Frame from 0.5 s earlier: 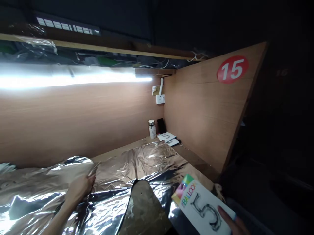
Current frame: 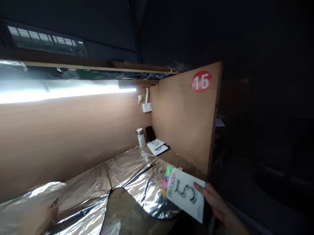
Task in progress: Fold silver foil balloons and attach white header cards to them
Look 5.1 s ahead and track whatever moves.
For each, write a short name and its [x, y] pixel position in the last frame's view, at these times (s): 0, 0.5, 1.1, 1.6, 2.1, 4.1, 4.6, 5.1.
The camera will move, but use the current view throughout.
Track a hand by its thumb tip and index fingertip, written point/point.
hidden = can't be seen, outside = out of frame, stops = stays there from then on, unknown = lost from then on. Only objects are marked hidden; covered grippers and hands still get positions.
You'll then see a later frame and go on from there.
white number 5 balloon card with rainbow header: [184, 192] [173, 163] [175, 159] [176, 166] [171, 165] stops
large silver foil balloon: [91, 198] [98, 182] [87, 195] stops
right hand: [193, 179]/[190, 181] [181, 170]/[174, 164] [184, 167]/[178, 160] [186, 178]/[178, 167] [151, 139]/[152, 136] [219, 160]/[218, 156] [219, 158]/[214, 150] [182, 180]/[183, 163]

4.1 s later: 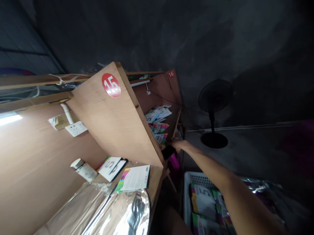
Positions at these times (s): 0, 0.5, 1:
right hand: [170, 150]/[168, 146] [170, 147]/[164, 142] [141, 195]/[139, 175]

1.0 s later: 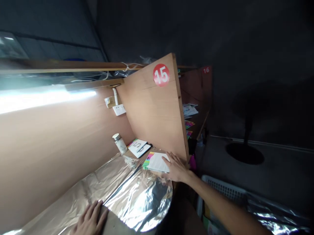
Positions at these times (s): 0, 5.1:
large silver foil balloon: [101, 196] outside
right hand: [165, 176]/[164, 159] outside

